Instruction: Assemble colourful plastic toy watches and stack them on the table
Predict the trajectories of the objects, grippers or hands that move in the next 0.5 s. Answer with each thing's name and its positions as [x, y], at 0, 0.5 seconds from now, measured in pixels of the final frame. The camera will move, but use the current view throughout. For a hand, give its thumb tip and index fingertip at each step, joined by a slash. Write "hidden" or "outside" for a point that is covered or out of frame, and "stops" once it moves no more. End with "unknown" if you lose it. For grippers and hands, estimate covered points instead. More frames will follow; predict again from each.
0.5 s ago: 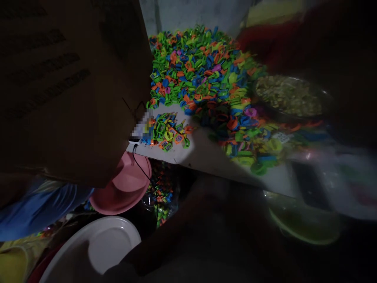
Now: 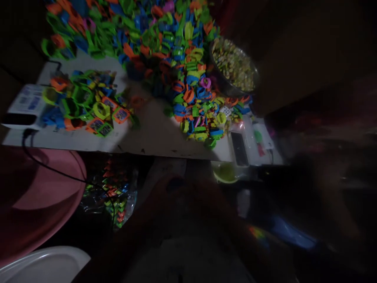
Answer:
left hand: [185, 187]/[184, 180] [176, 181]/[177, 177]
right hand: [191, 180]/[190, 185] [183, 180]/[188, 182]

